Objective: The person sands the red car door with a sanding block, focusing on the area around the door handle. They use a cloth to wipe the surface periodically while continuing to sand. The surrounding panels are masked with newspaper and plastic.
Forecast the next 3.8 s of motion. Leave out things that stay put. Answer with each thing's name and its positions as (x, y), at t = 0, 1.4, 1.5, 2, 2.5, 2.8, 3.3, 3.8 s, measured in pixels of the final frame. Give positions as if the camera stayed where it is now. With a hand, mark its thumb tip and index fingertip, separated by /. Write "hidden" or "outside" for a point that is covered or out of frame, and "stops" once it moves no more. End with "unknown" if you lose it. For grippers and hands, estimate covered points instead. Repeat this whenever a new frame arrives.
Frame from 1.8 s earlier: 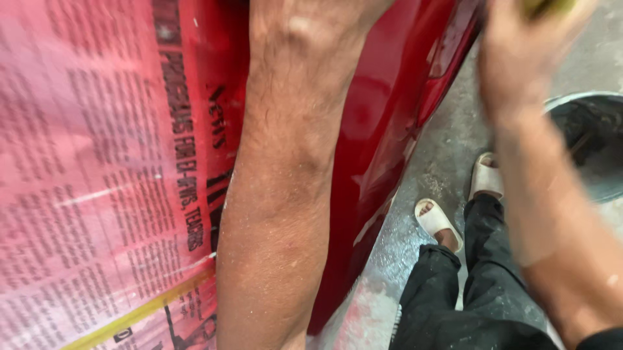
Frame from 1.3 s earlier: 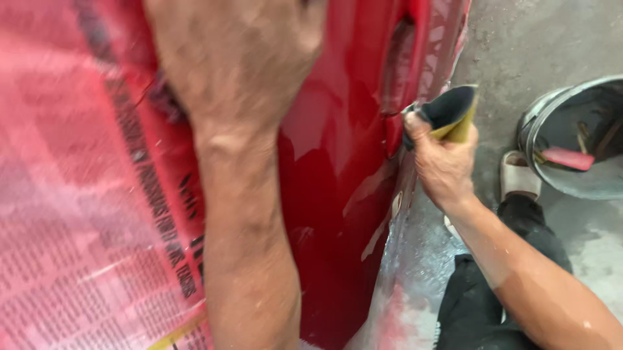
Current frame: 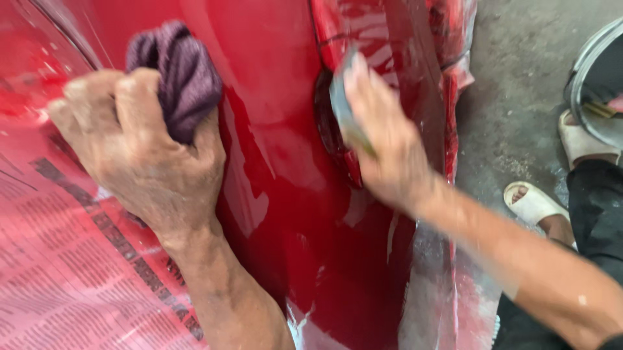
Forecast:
folded grey and yellow sandpaper: (346, 102) (429, 64) (428, 56) (428, 39) (446, 16) (450, 2) (438, 23) (447, 18)
purple cloth: (177, 78) (235, 64) (240, 62) (243, 48) (241, 43) (253, 37) (270, 22) (295, 36)
right hand: (348, 132)/(348, 78) (412, 52)/(411, 36) (419, 49)/(417, 35) (404, 42)/(422, 45) (415, 23)/(440, 28) (423, 17)/(448, 22) (393, 16)/(422, 20) (401, 19)/(435, 14)

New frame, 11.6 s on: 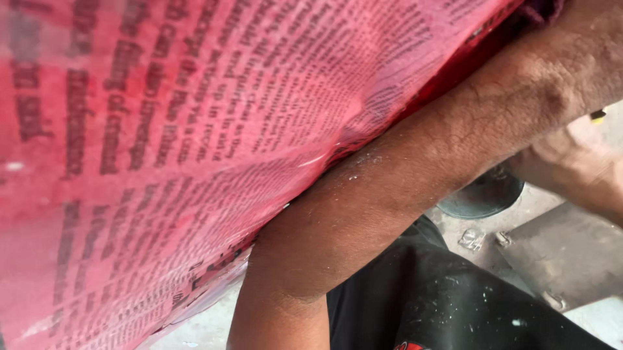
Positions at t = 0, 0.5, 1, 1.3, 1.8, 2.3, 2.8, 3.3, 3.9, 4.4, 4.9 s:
folded grey and yellow sandpaper: (597, 116) (584, 140) (573, 162) (501, 276) (487, 258) (483, 220) (471, 219) (456, 251) (472, 206) (533, 152) (570, 106)
purple cloth: hidden hidden (607, 8) (481, 100) (421, 104) (432, 97) (426, 151) (465, 196) (470, 171) stops
red car door handle: hidden hidden (570, 79) (570, 79) (570, 79) (570, 79) (570, 79) (570, 79) (545, 65) (558, 69) (572, 73)
right hand: (528, 123)/(525, 112) (519, 128)/(516, 115) (525, 199)/(518, 166) (506, 263)/(498, 249) (487, 247)/(477, 233) (478, 210)/(478, 205) (473, 203)/(465, 201) (456, 239)/(453, 235) (474, 197)/(472, 192) (535, 147)/(539, 133) (550, 77)/(566, 91)

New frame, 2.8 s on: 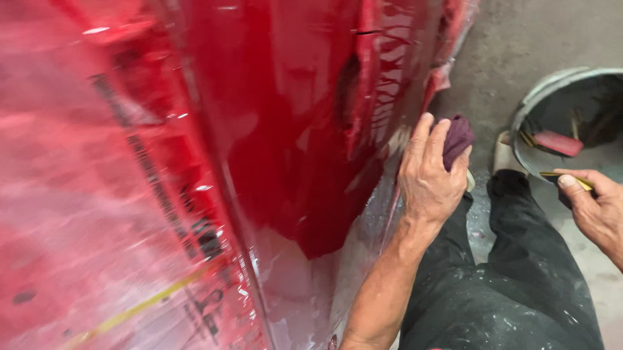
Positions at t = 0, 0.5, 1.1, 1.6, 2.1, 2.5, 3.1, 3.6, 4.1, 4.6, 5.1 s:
folded grey and yellow sandpaper: (568, 185) (606, 232) (574, 166) (516, 92) (455, 56) (473, 48) (478, 54) (428, 81) (393, 75) (405, 48) (402, 56)
purple cloth: (457, 139) (564, 157) (549, 124) (549, 124) (549, 124) (549, 124) (549, 124) (549, 124) hidden hidden hidden
red car door handle: (364, 87) (364, 87) (363, 70) (380, 63) (392, 59) (395, 56) (397, 57) (379, 67) (375, 73) stops
left hand: (472, 141)/(449, 112) (589, 184)/(552, 151) (389, 101)/(352, 77) (405, 98)/(383, 70) (417, 104)/(400, 75) (417, 101)/(406, 80) (421, 102)/(402, 78) (412, 107)/(382, 72) (384, 128)/(358, 93) (390, 128)/(360, 94) (393, 126)/(363, 89)
right hand: (555, 165)/(549, 167) (594, 216)/(589, 211) (567, 154)/(562, 149) (514, 87)/(507, 72) (417, 50)/(447, 45) (436, 38)/(465, 38) (445, 43)/(473, 45) (428, 69)/(431, 57) (379, 112)/(377, 75) (389, 102)/(383, 63) (389, 110)/(382, 73)

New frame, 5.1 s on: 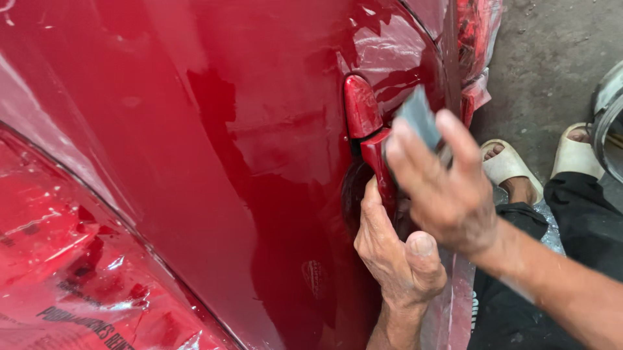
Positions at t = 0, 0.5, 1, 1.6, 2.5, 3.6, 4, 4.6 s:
folded grey and yellow sandpaper: (417, 119) (418, 120) (412, 113) (420, 88) (426, 137) (478, 177) (498, 219) (472, 315)
red car door handle: (382, 170) (382, 175) (380, 172) (389, 159) (377, 164) (380, 187) stops
left hand: (422, 231)/(377, 169) (418, 232)/(374, 176) (419, 229)/(371, 178) (439, 219)/(386, 170) (419, 220)/(371, 171) (409, 219)/(362, 186) (430, 270)/(398, 244) (446, 332)/(436, 326)
right hand: (416, 179)/(395, 145) (424, 173)/(405, 141) (412, 177)/(397, 146) (419, 151)/(407, 124) (419, 193)/(400, 158) (472, 182)/(463, 156) (493, 230)/(483, 204) (460, 337)/(417, 296)

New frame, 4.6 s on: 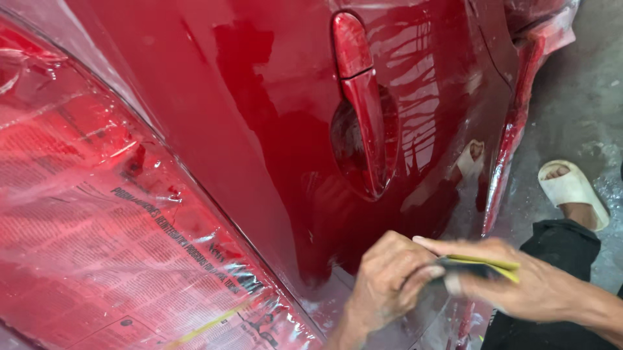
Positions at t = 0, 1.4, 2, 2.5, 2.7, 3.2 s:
folded grey and yellow sandpaper: (473, 268) (457, 181) (463, 57) outside outside hidden
left hand: (434, 274)/(425, 267) (323, 236)/(314, 210) (325, 238)/(314, 211) stops
right hand: (457, 285)/(422, 244) (409, 160)/(415, 154) (424, 69)/(425, 67) outside/(468, 9) outside outside

